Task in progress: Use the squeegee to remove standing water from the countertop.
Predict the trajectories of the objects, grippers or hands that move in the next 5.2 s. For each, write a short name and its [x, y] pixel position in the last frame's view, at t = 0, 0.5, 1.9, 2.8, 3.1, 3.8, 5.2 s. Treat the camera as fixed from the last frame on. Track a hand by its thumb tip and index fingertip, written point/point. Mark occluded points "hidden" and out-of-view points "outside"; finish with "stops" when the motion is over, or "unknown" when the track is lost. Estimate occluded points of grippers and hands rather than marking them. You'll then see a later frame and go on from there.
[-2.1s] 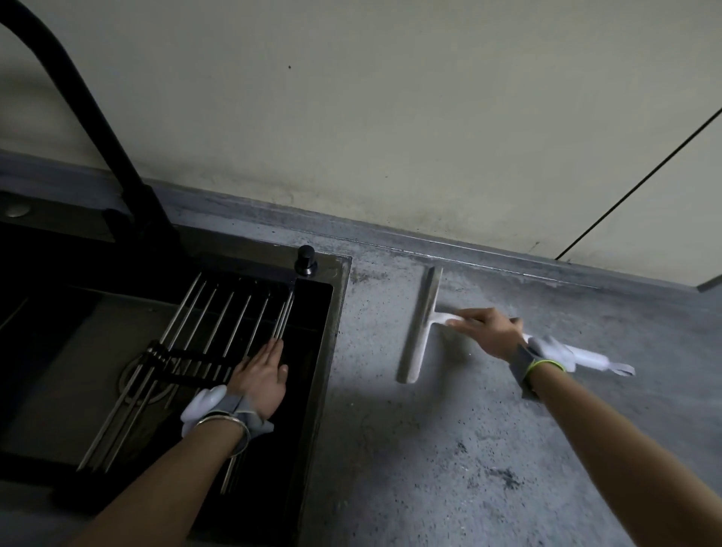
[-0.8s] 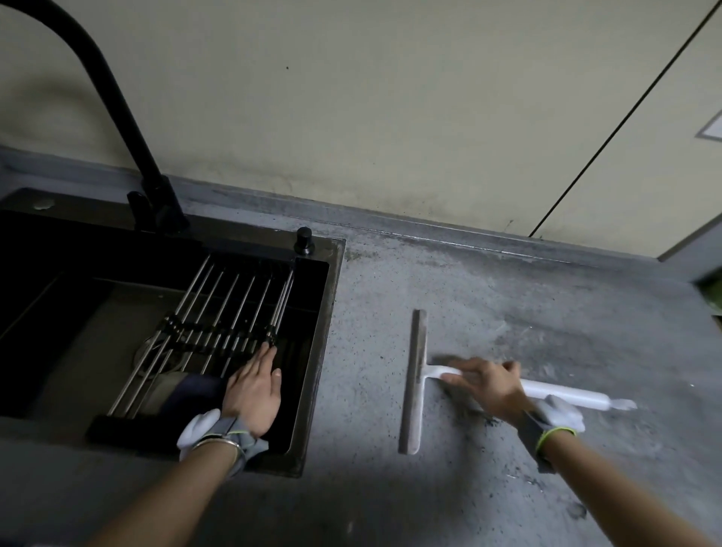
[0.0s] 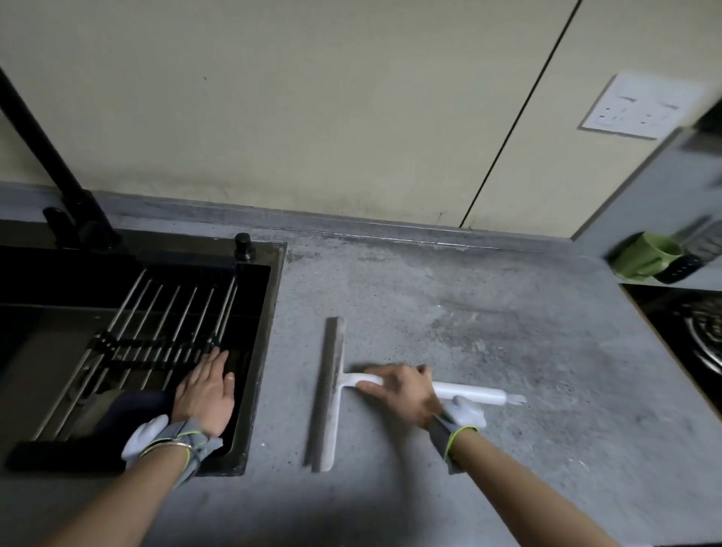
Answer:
white squeegee: [363, 380] [571, 382] [539, 372] [411, 356] [381, 361] [386, 368] [353, 334]
left hand: [228, 367]/[223, 344] [340, 362]/[338, 346] [360, 374]/[345, 357] [229, 357]/[214, 341] [225, 356]/[214, 340] [216, 357]/[209, 339] [213, 339]/[211, 322]
right hand: [364, 375]/[363, 369] [574, 378]/[574, 381] [530, 365]/[522, 365] [403, 352]/[404, 350] [373, 356]/[375, 352] [378, 365]/[378, 360] [345, 328]/[351, 329]

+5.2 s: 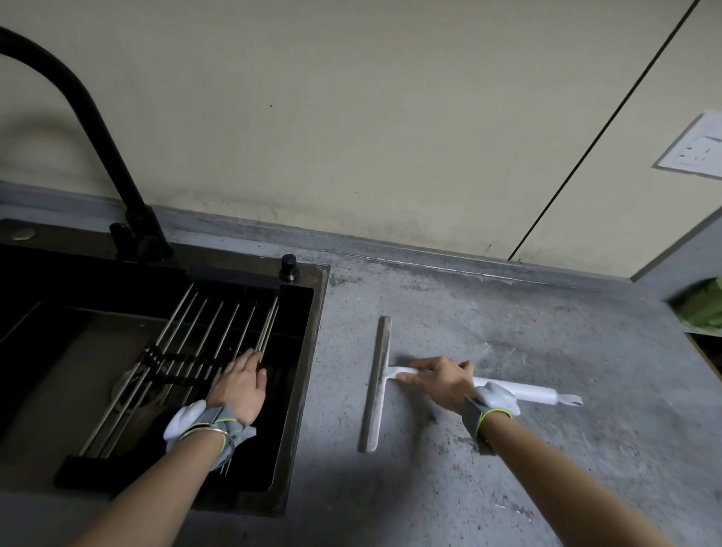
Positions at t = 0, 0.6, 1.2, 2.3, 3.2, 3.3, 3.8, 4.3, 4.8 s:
white squeegee: [404, 372] [339, 380] [411, 317] [419, 303] [358, 316] [366, 316] [425, 319] [376, 343] [392, 360]
left hand: [260, 364]/[258, 345] [266, 350]/[260, 329] [272, 356]/[263, 328] [282, 368]/[260, 330] [282, 371]/[262, 333] [282, 372]/[262, 333] [279, 374]/[260, 335] [279, 369]/[261, 332] [254, 388]/[245, 361]
right hand: [397, 366]/[400, 365] [331, 377]/[338, 374] [406, 309]/[406, 313] [413, 298]/[413, 303] [352, 313]/[355, 313] [359, 315]/[361, 313] [421, 312]/[424, 314] [372, 342]/[375, 335] [383, 358]/[384, 351]

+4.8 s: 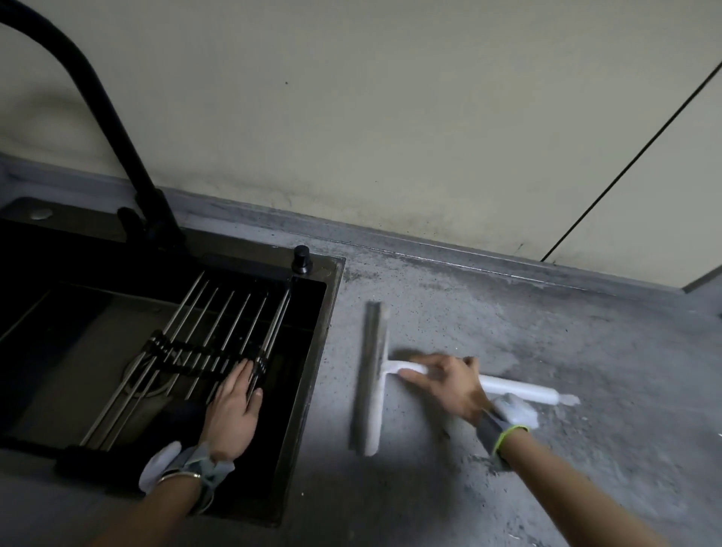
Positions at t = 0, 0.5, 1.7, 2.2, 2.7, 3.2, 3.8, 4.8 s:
white squeegee: [405, 368] [421, 423] [385, 430] [408, 434] [687, 460] outside [653, 402] [457, 390]
left hand: [259, 386]/[251, 356] [259, 399]/[252, 368] [268, 398]/[257, 370] [284, 389]/[273, 361] [414, 406]/[409, 379] [473, 413]/[454, 387] [426, 402]/[411, 375] [274, 387]/[263, 368]
right hand: [395, 366]/[397, 356] [418, 421]/[419, 410] [379, 428]/[379, 414] [394, 434]/[395, 421] [663, 453]/[664, 461] outside [654, 399]/[643, 402] [453, 384]/[457, 384]

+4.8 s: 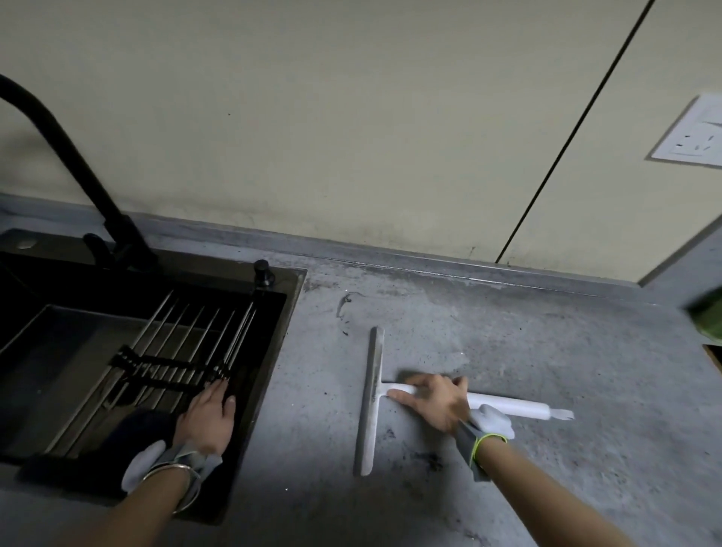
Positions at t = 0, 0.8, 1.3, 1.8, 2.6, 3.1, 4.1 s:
white squeegee: [399, 389] [386, 436] [304, 453] [381, 420] [289, 411] [356, 368] [356, 301]
left hand: [229, 394]/[221, 377] [200, 405]/[207, 379] [204, 401]/[209, 376] [210, 391]/[212, 360] [215, 374]/[221, 353] [228, 366]/[231, 336] [237, 347]/[239, 322]
right hand: [392, 383]/[403, 384] [375, 431]/[384, 418] [290, 452]/[310, 439] [367, 415]/[371, 408] [274, 412]/[291, 406] [342, 361]/[356, 360] [341, 295]/[351, 303]

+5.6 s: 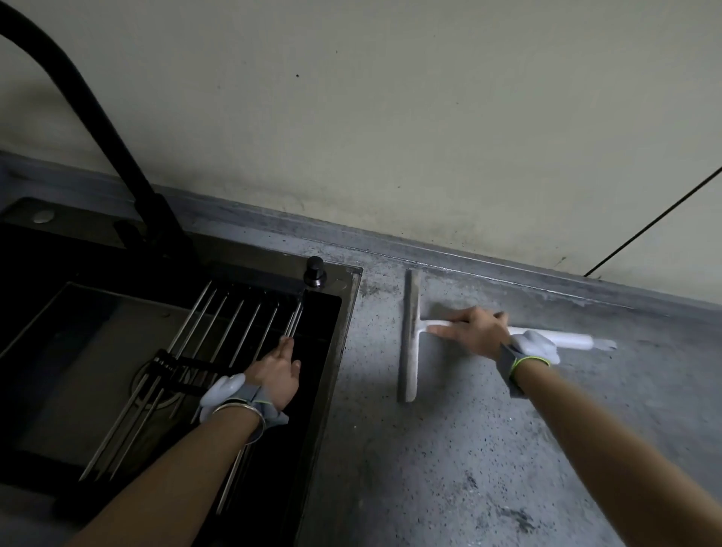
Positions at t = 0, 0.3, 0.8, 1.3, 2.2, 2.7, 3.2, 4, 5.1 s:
white squeegee: [438, 325] [402, 350] [442, 334] [453, 352] [474, 335] [435, 318] [402, 331] [406, 402] [394, 477]
left hand: [298, 356]/[291, 330] [296, 357]/[290, 330] [287, 367]/[280, 338] [289, 373]/[285, 342] [288, 376]/[286, 344] [296, 364]/[290, 336] [299, 365]/[293, 336] [281, 396]/[279, 359] [250, 433]/[258, 407]
right hand: [430, 318]/[438, 321] [391, 350]/[398, 342] [427, 334]/[433, 330] [444, 346]/[453, 348] [462, 331]/[466, 332] [430, 313]/[436, 316] [391, 332]/[396, 325] [399, 405]/[406, 390] [383, 482]/[392, 461]

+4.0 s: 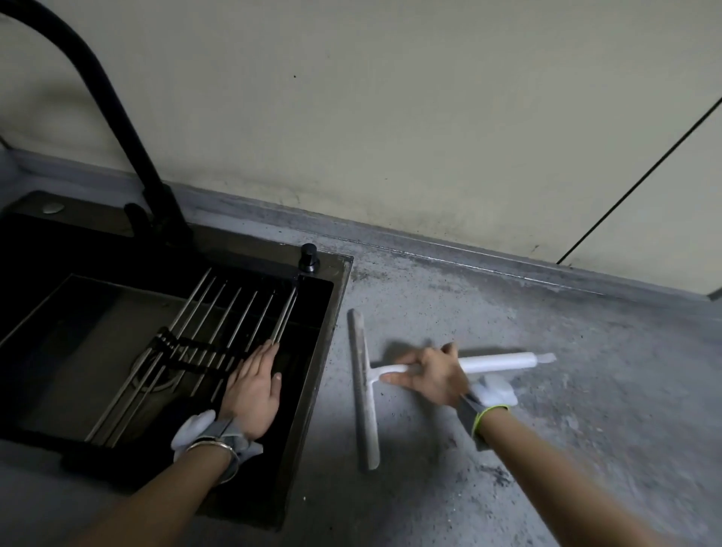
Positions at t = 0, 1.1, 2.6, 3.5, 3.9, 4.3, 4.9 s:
white squeegee: [393, 370] [380, 434] outside [612, 340] [556, 326] [500, 320] [414, 324]
left hand: [277, 367]/[275, 335] [247, 398]/[254, 377] [477, 375]/[471, 354] [446, 338]/[439, 320] [413, 327]/[410, 311] [371, 315]/[369, 300] [294, 330]/[292, 311]
right hand: [385, 371]/[393, 361] [370, 434]/[379, 423] outside [609, 337]/[604, 339] [552, 322]/[550, 325] [495, 316]/[497, 320] [406, 320]/[414, 322]

